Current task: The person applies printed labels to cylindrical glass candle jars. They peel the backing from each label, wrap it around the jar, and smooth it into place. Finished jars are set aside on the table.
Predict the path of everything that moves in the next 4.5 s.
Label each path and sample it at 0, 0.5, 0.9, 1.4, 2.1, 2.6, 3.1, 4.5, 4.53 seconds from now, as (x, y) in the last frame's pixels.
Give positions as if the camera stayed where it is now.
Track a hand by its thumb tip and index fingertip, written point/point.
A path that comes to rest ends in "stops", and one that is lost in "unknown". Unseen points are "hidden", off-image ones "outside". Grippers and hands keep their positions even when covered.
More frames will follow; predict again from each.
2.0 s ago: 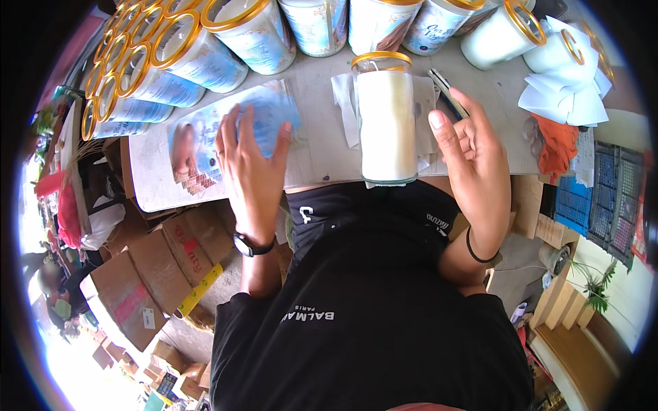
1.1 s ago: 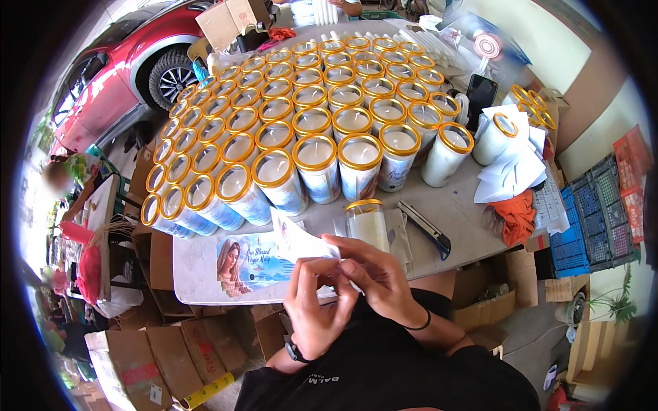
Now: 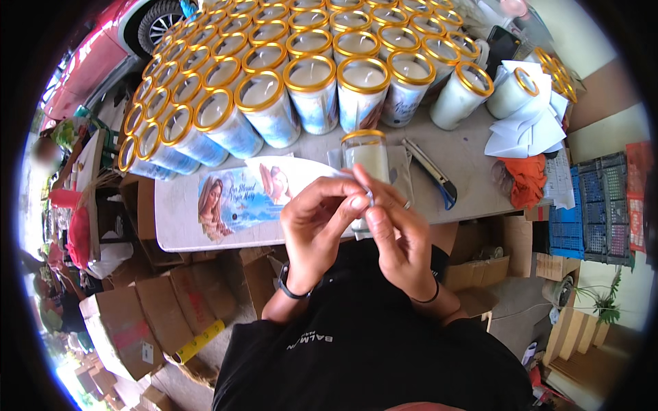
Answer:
printed Virgin Mary label: (308, 177) (330, 192) (310, 239) (228, 293) (336, 187) (378, 184) (369, 179) (371, 188) (371, 188)
white label backing sheet: hidden (371, 206) (493, 150) (526, 94) (522, 95) (522, 95) (522, 95) hidden hidden
left hand: (360, 202)/(358, 193) (359, 232)/(351, 224) (214, 234)/(227, 244) (196, 272)/(210, 270) (380, 225)/(357, 207) (305, 199)/(301, 172) (313, 200)/(293, 151) (323, 207)/(306, 161) (324, 207)/(307, 162)
right hand: (368, 211)/(358, 171) (391, 191)/(377, 186) (540, 116)/(542, 117) (525, 65)/(527, 63) (375, 220)/(368, 215) (448, 191)/(456, 141) (433, 190)/(436, 140) (430, 197)/(432, 154) (429, 197)/(430, 154)

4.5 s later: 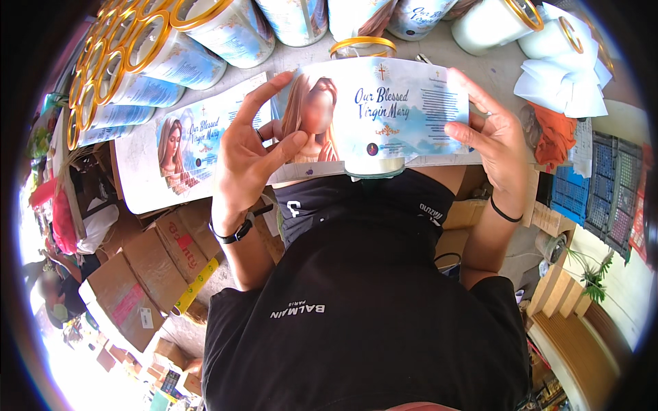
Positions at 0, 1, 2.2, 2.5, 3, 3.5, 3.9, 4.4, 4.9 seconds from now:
glass candle jar with gold rim: (370, 109) (371, 103) (379, 120) (385, 135) (395, 147) (389, 143) (375, 142) (354, 155) (368, 166)
printed Virgin Mary label: (373, 111) (369, 105) (374, 123) (391, 137) (406, 150) (400, 146) (390, 140) (373, 152) (381, 174)
left hand: (307, 136)/(284, 77) (344, 165)/(358, 127) (356, 140)/(312, 89) (362, 161)/(316, 92) (360, 152)/(328, 87) (400, 184)/(327, 97) (391, 175)/(299, 97) (389, 199)/(291, 113) (363, 243)/(279, 123)
right hand: (449, 129)/(452, 75) (385, 52)/(379, 43) (404, 132)/(431, 89) (414, 156)/(449, 93) (395, 193)/(478, 127) (396, 178)/(468, 105) (405, 151)/(465, 109) (363, 176)/(365, 121) (441, 171)/(437, 57)

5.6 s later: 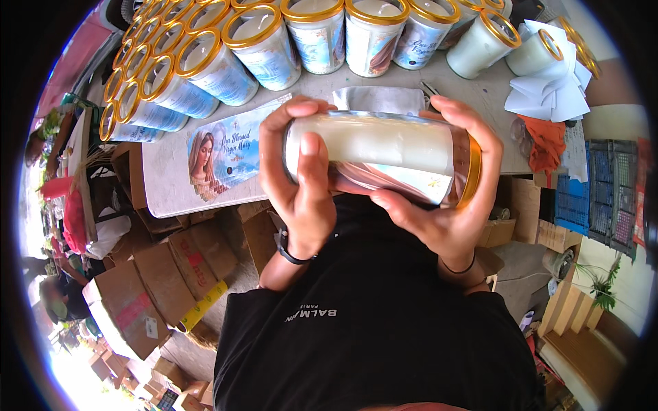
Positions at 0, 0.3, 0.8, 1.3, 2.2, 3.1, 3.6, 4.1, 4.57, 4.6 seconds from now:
glass candle jar with gold rim: (380, 158) (395, 153) (350, 99) (344, 143) (363, 152) (356, 132) (373, 152) (376, 137) (369, 135) (369, 133)
printed Virgin Mary label: (391, 181) (395, 178) (371, 146) (352, 124) (356, 127) (346, 122) (370, 156) (373, 143) (369, 135) (369, 133)
left hand: (321, 138)/(308, 102) (377, 157)/(318, 111) (399, 173)/(353, 95) (306, 171)/(320, 117) (367, 191)/(292, 125) (344, 159)/(290, 112) (382, 193)/(316, 146) (349, 154)/(299, 90) (372, 151)/(304, 103) (368, 145)/(304, 102)
right hand: (383, 189)/(454, 122) (440, 143)/(459, 117) (337, 167)/(327, 100) (369, 186)/(393, 126) (396, 129)/(409, 109) (377, 148)/(408, 88) (395, 133)/(415, 92) (386, 169)/(442, 101) (373, 127)/(415, 95) (378, 123)/(416, 96)

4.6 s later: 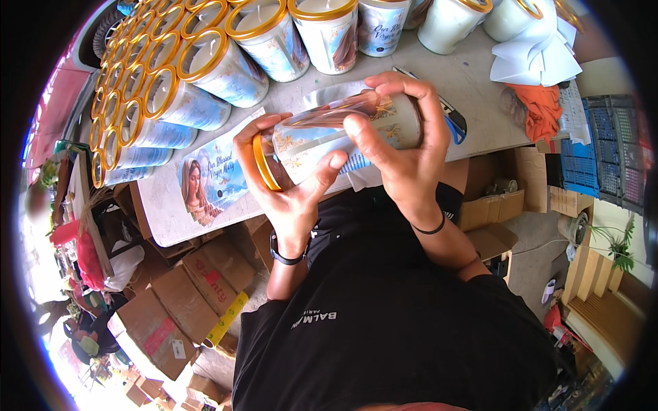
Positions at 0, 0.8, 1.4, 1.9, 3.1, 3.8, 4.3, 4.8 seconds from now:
glass candle jar with gold rim: (337, 139) (361, 141) (359, 139) (360, 138) (367, 143) (366, 143) (370, 137) (371, 138)
printed Virgin Mary label: (337, 139) (361, 143) (359, 142) (360, 141) (369, 148) (371, 146) (375, 141) (375, 141)
left hand: (339, 151)/(268, 119) (350, 166)/(318, 145) (346, 166)/(314, 150) (348, 166)/(315, 149) (372, 168)/(360, 139) (361, 140)/(348, 143) stops
right hand: (343, 126)/(380, 88) (504, 51)/(490, 39) outside (470, 13)/(475, 22) (405, 131)/(385, 78) (389, 126)/(371, 84) (387, 120)/(389, 82) (412, 143)/(392, 115)

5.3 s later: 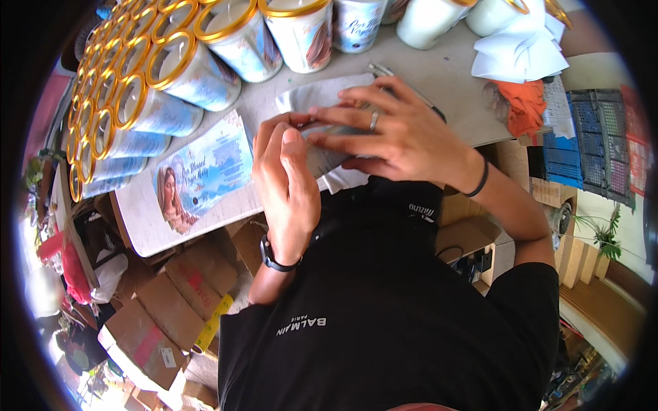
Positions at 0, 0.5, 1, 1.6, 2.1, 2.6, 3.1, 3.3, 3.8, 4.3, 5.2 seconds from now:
glass candle jar with gold rim: (334, 144) (340, 141) (337, 139) (336, 139) (328, 159) (331, 157) (327, 154) stops
printed Virgin Mary label: (331, 149) (342, 145) (338, 142) (339, 142) (328, 162) (321, 162) (314, 160) (310, 157) (311, 155) (311, 158) (316, 153)
left hand: (287, 128)/(303, 138) (328, 170)/(295, 127) (329, 172)/(288, 130) (330, 170)/(284, 129) (296, 189)/(305, 153) (308, 170)/(321, 147) (310, 167)/(320, 146) (312, 159)/(307, 149) (323, 175)/(307, 174) (330, 175)/(308, 176) (284, 196)/(294, 183)
right hand: (356, 162)/(323, 139) outside (467, 4)/(454, 14) (496, 22)/(476, 25) (326, 179)/(329, 165) (337, 179)/(326, 177) (347, 165)/(337, 172) (341, 161)/(333, 158) (337, 164)/(352, 152) (335, 162)/(356, 147) (369, 170)/(320, 172)

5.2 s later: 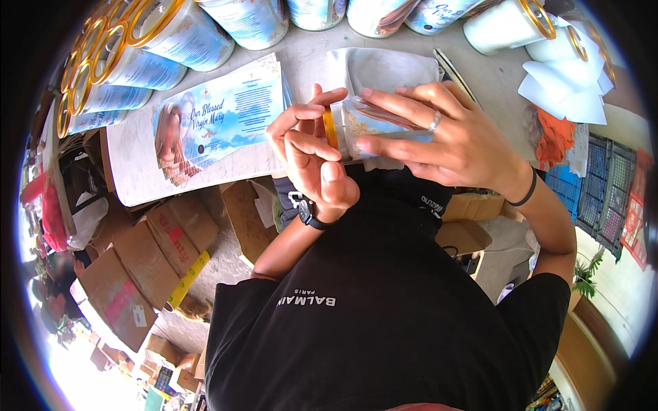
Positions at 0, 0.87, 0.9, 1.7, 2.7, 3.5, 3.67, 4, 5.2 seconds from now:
glass candle jar with gold rim: (382, 126) (318, 178) (299, 165) (94, 151) stops
printed Virgin Mary label: (386, 126) (350, 180) (330, 158) (98, 149) stops
glass candle jar with gold rim: (507, 25) (507, 25) (507, 25) (507, 25) (535, 78) (385, 99) (392, 99) stops
printed Virgin Mary label: (219, 117) (219, 117) (219, 117) (219, 117) (218, 112) (215, 104) (231, 101) (309, 107) (285, 102)
left hand: (328, 164)/(332, 151) (345, 209)/(302, 142) (333, 213)/(288, 148) (104, 144)/(94, 156) (280, 139)/(268, 106) (243, 121)/(232, 117) (274, 137)/(257, 133) (383, 206)/(359, 164) (338, 163)/(325, 139)
right hand: (410, 155)/(367, 146) (366, 245)/(412, 195) (372, 254)/(395, 217) (435, 376)/(446, 408) (543, 76)/(547, 64) (362, 87)/(417, 53) (395, 82)/(446, 46) (377, 148)/(355, 83) (373, 174)/(338, 130)

